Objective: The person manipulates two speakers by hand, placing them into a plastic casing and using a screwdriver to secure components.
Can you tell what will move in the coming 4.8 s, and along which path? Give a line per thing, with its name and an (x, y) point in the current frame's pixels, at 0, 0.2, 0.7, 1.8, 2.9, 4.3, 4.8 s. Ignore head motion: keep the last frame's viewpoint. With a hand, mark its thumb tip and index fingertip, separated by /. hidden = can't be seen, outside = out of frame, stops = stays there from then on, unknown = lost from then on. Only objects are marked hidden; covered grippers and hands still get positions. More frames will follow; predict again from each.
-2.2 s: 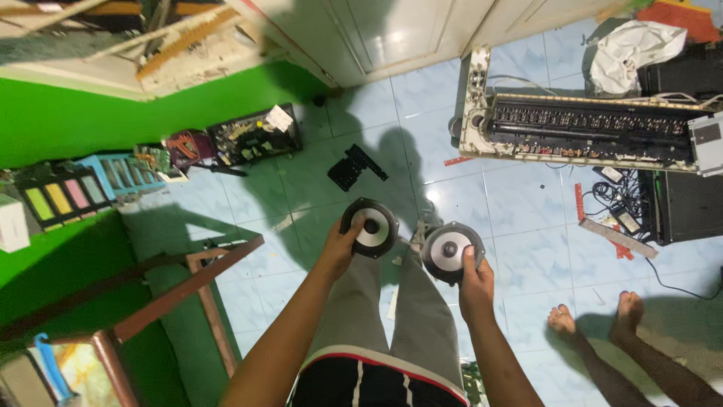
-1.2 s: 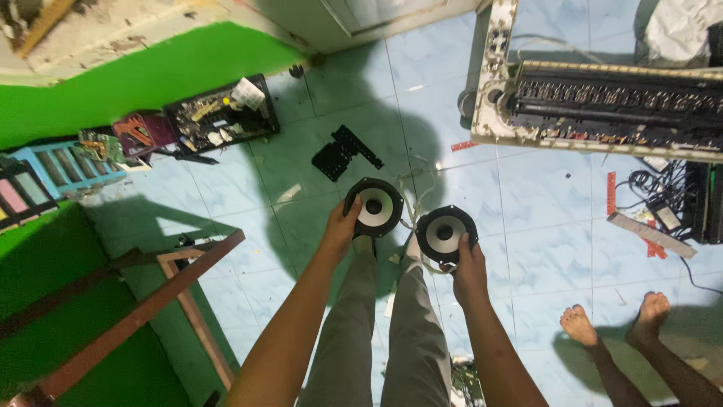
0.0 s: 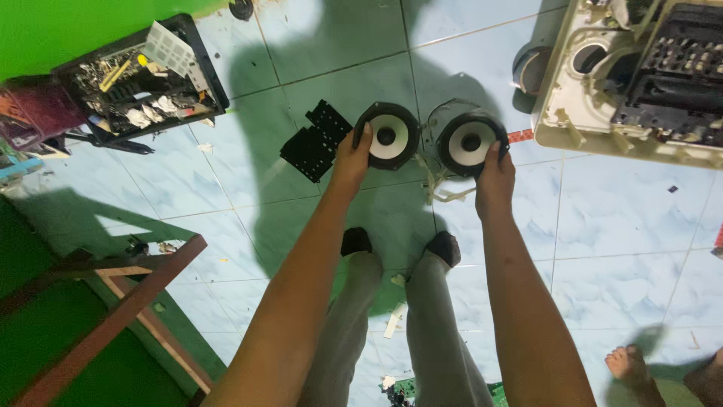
round black speaker with white cone: (386, 136) (397, 124) (402, 116) (301, 162) stops
round black speaker with white cone: (471, 142) (480, 129) (479, 137) (352, 69) (352, 69) (352, 69) hidden
left hand: (368, 125)/(374, 133) (378, 110)/(384, 119) (386, 102)/(389, 101) (384, 126)/(379, 119) outside outside outside
right hand: (497, 143)/(485, 139) (505, 128)/(491, 131) (503, 132)/(497, 137) (486, 147)/(498, 125) outside unknown

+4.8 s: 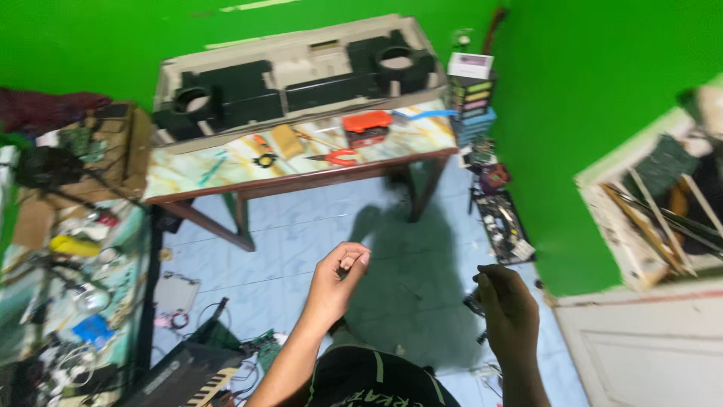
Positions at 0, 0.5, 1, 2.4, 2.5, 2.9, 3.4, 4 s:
orange-handled screwdriver: (265, 148) (265, 148) (265, 148) (265, 148) (265, 148) (256, 154) (244, 160) (206, 95)
left hand: (367, 259)/(368, 255) (248, 244)/(252, 248) (213, 208)/(216, 206) (241, 149)/(242, 141) (249, 154)/(249, 145) (257, 163)/(262, 160) (249, 159)/(258, 154) (244, 152)/(251, 149)
right hand: (482, 282)/(481, 270) (348, 227)/(348, 217) (293, 187)/(293, 182) (277, 174)/(280, 172) (282, 187)/(286, 183) (283, 195)/(288, 194) (269, 181)/(270, 176) (227, 126)/(234, 123)

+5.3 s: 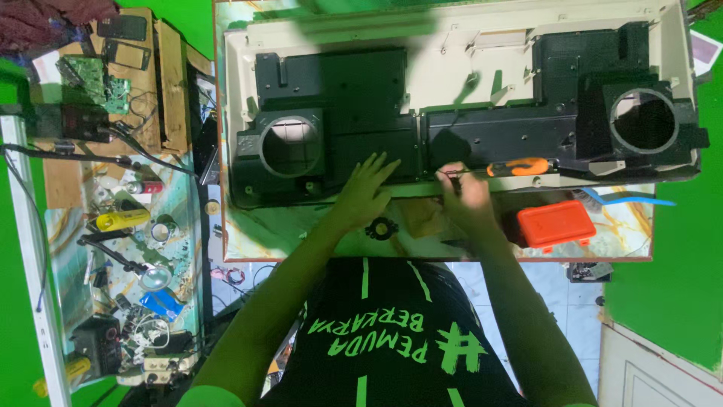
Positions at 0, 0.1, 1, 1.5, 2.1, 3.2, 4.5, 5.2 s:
orange-handled screwdriver: (497, 170) (490, 167) (467, 171) (446, 160) (437, 155) (436, 170) (427, 188) (444, 176)
left hand: (393, 194)/(399, 160) (401, 194)/(402, 160) (407, 192)/(407, 167) (403, 192)/(407, 168) (434, 182)/(429, 148) (415, 182)/(414, 173) (417, 199)/(421, 181) (426, 203)/(424, 177)
right hand: (441, 175)/(444, 173) (438, 177)/(441, 173) (431, 184)/(429, 178) (425, 181)/(431, 182) (423, 188)/(421, 185) (427, 179)/(426, 157) (427, 189)/(418, 170) (445, 182)/(443, 161)

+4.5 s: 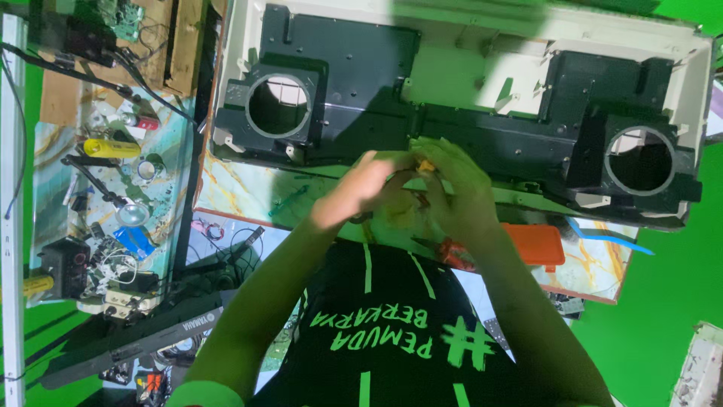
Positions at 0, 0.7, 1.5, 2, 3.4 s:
orange-handled screwdriver: (425, 167) (438, 160) (451, 156) stops
left hand: (411, 182)/(419, 164) (419, 188)/(424, 162) (427, 168)/(437, 155) (432, 165)/(439, 143) (412, 173)/(421, 151)
right hand: (424, 170)/(420, 147) (444, 167)/(448, 144) (457, 162)/(465, 124) (454, 156)/(458, 129) (433, 175)/(456, 137)

